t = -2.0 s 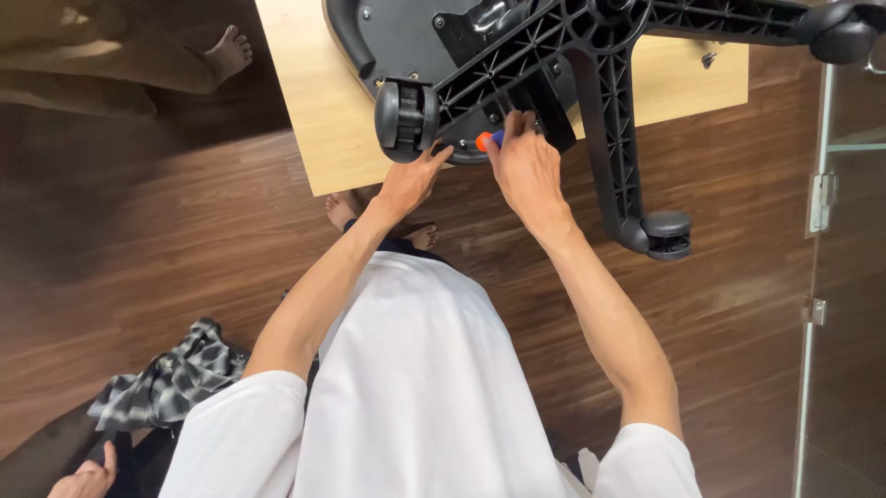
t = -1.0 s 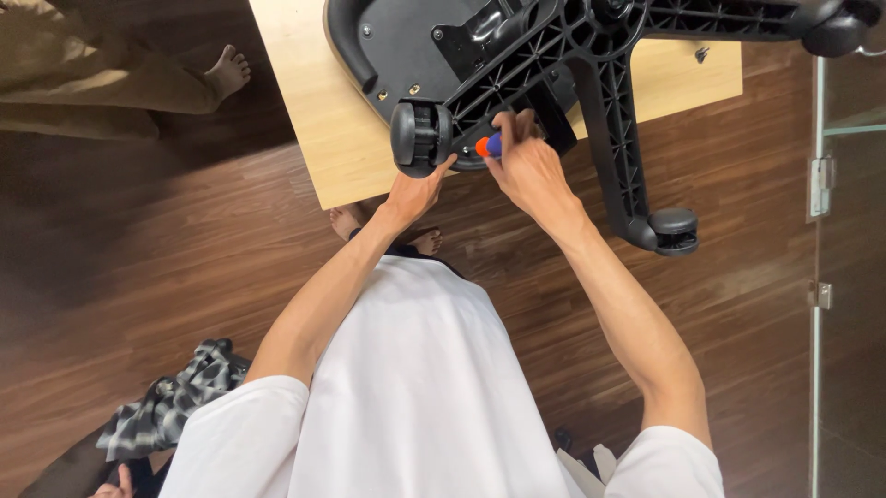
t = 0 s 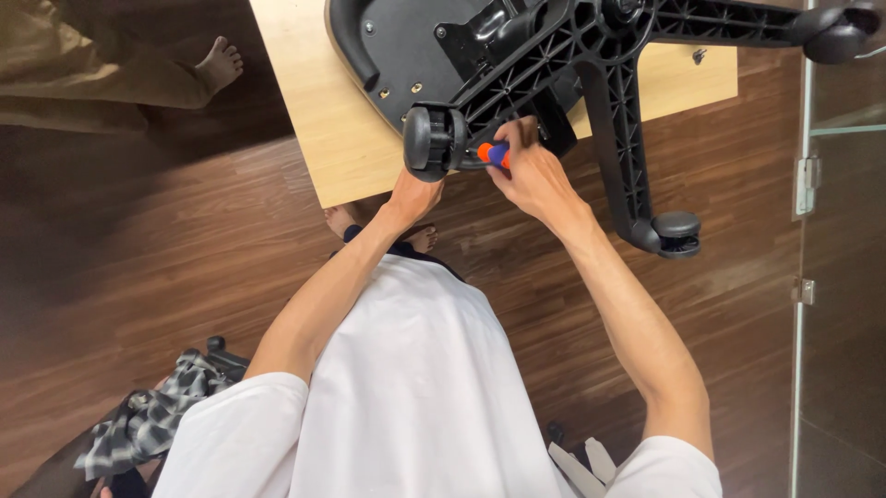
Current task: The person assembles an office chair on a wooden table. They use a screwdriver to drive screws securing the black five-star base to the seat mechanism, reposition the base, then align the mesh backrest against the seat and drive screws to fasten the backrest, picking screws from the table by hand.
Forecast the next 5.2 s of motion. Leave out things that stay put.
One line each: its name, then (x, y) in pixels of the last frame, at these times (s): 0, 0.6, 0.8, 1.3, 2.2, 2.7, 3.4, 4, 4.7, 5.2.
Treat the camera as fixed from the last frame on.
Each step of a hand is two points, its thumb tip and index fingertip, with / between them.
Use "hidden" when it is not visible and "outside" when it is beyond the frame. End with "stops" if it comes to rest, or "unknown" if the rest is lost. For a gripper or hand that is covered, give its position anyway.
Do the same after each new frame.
right hand: (488, 166)/(503, 137) (485, 159)/(507, 138) (489, 154)/(511, 131) (483, 156)/(506, 131) (496, 159)/(516, 151) (489, 146)/(511, 135) (486, 160)/(496, 126) (478, 155)/(491, 139) (496, 167)/(497, 137) (485, 156)/(499, 125)

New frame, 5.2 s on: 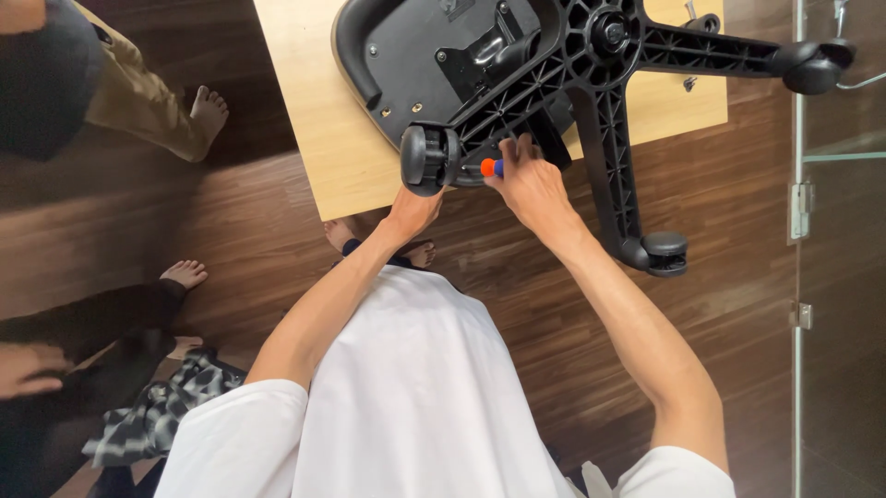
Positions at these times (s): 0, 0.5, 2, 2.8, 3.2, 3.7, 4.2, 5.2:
orange and blue screwdriver: (498, 167) (491, 168) (485, 170) (489, 172) (498, 166) (520, 182) (556, 186) (481, 106)
black five-star chair base with casters: (602, 40) (602, 40) (602, 40) (602, 40) (602, 40) outside (623, 75) (399, 225)
left hand: (433, 188)/(458, 168) (433, 188)/(456, 161) (434, 190)/(458, 164) (439, 190)/(455, 174) (446, 188)/(458, 171) (479, 129)/(498, 97) (406, 149)/(405, 149) (544, 236)/(539, 236)
right hand: (490, 178)/(506, 150) (482, 170)/(506, 166) (481, 181)/(487, 157) (477, 178)/(493, 162) (486, 169)/(499, 158) (502, 187)/(521, 170) (541, 194)/(559, 174) (478, 115)/(479, 97)

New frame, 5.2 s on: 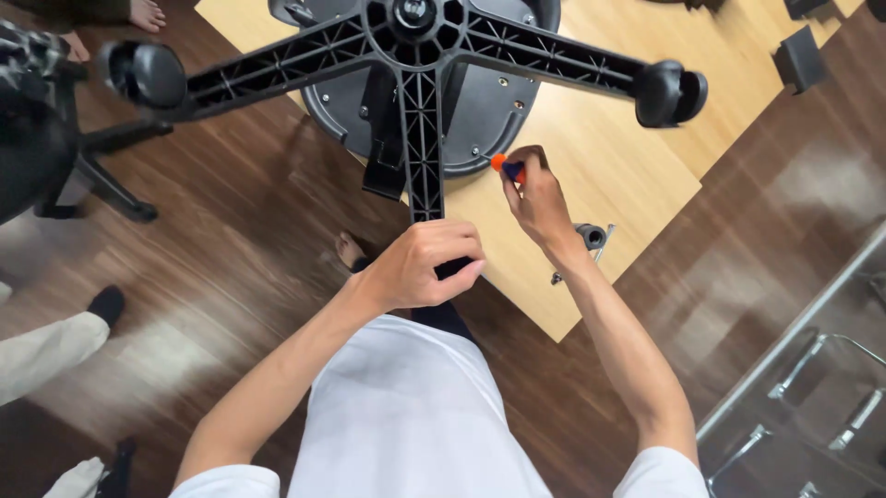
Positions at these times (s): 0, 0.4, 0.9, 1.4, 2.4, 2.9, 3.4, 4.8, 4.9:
orange and blue screwdriver: (511, 169) (504, 158) (505, 160) (508, 155) (492, 139) (490, 140) (483, 139) (492, 147) (492, 147)
black five-star chair base with casters: (415, 19) (396, 13) (407, 10) (415, 9) (422, 24) stops
left hand: (479, 268)/(475, 265) (462, 255)/(460, 258) (466, 253)/(464, 256) (465, 248)/(462, 251) (471, 251)/(464, 256) (472, 252)/(467, 256) stops
right hand: (503, 174)/(515, 160) (497, 162)/(506, 148) (496, 163)/(505, 153) (499, 158)/(510, 147) (486, 141)/(498, 119) (486, 151)/(492, 118) (494, 141)/(485, 122) (488, 153)/(498, 138) (487, 154)/(498, 136)

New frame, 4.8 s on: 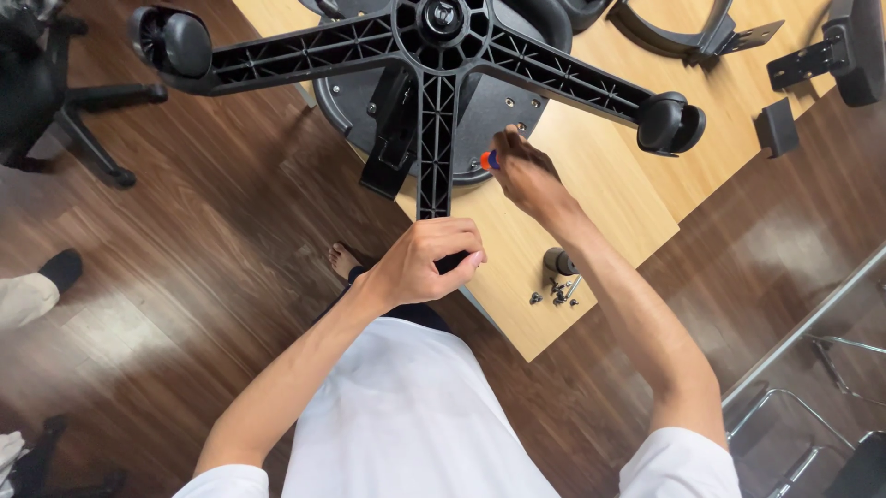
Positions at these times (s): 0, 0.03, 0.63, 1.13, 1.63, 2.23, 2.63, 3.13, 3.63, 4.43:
orange and blue screwdriver: (494, 159) (494, 159) (492, 156) (493, 151) (491, 145) (517, 90) (521, 50) (520, 49) (517, 57) (503, 46)
black five-star chair base with casters: (442, 26) (442, 26) (443, 26) (439, 1) outside outside (327, 25) (328, 35) (328, 46) (332, 47)
left hand: (477, 256)/(472, 259) (477, 256)/(473, 259) (481, 255)/(476, 258) (474, 248)/(467, 249) (474, 248)/(467, 246) (503, 205)/(501, 194) (527, 207)/(516, 187) (467, 150)/(445, 130) stops
right hand: (490, 164)/(501, 151) (489, 165)/(502, 149) (483, 162)/(498, 147) (486, 157)/(496, 137) (477, 150)/(496, 133) (510, 94)/(522, 75) (513, 59)/(525, 37) (511, 58)/(523, 36) (508, 65)/(518, 44) (486, 39)/(512, 27)

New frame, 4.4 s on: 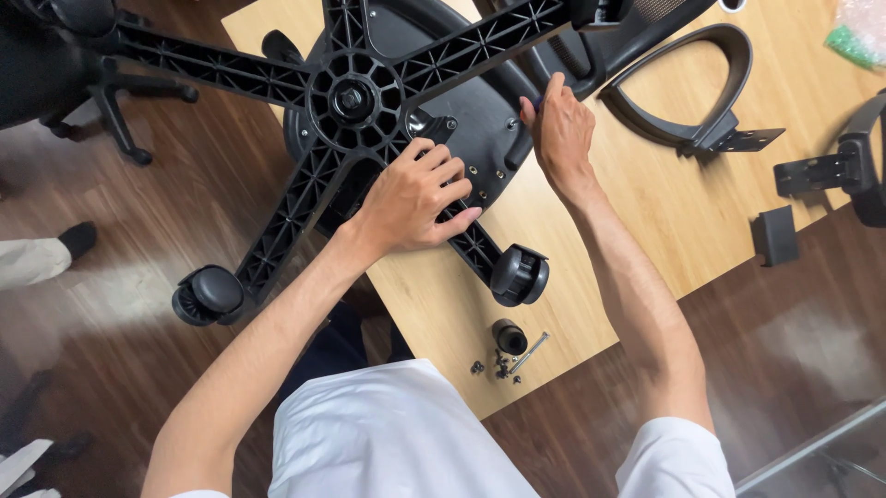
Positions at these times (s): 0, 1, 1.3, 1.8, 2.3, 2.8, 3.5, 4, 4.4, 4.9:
right hand: (523, 105)/(550, 97) (530, 111)/(558, 102) (527, 121)/(549, 105) (527, 112)/(552, 104) (521, 114)/(549, 104) (523, 116)/(551, 110) (532, 124)/(545, 98) (522, 122)/(538, 103) (527, 111)/(552, 105) (533, 119)/(561, 115)

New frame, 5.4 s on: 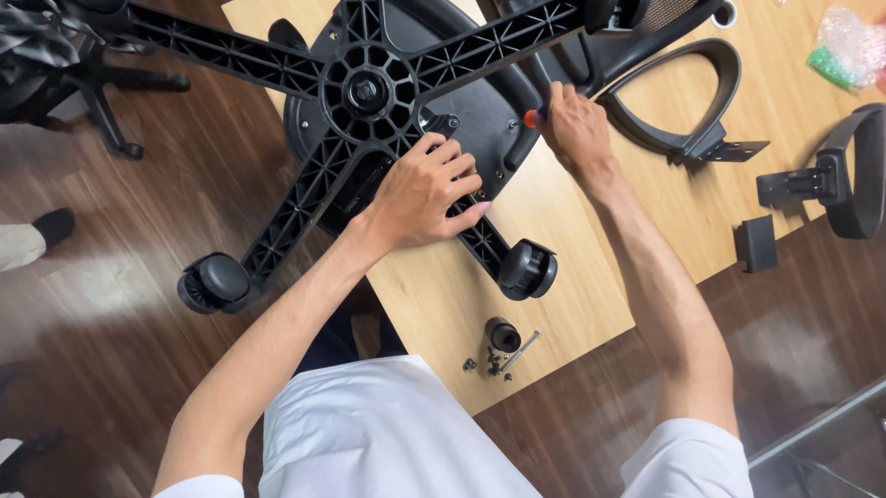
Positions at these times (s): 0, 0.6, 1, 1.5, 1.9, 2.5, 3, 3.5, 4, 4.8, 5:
orange and blue screwdriver: (541, 116) (539, 118) (541, 115) (546, 118) (547, 123) (554, 130) (558, 127) (555, 144) (562, 174) (445, 240) (418, 232)
black five-star chair base with casters: (368, 93) (373, 99) (371, 95) (370, 95) (376, 99) (383, 101) (389, 100) (414, 96) (495, 93) (479, 174) (466, 175)
left hand: (486, 209)/(466, 193) (490, 212)/(470, 195) (489, 211)/(467, 193) (485, 211)/(460, 197) (488, 211)/(468, 196) (494, 214)/(472, 198) (496, 214)/(475, 198) (491, 229)/(472, 210) (452, 238)/(451, 222) (316, 202)/(343, 209) (294, 166)/(320, 178)
right hand: (532, 117)/(556, 104) (530, 109)/(556, 105) (542, 123)/(551, 103) (543, 127)/(551, 101) (538, 121)/(565, 120) (547, 129)/(572, 122) (547, 124)/(573, 121) (549, 151)/(569, 135) (548, 163)/(589, 166) (457, 219)/(472, 248) (431, 213)/(440, 244)

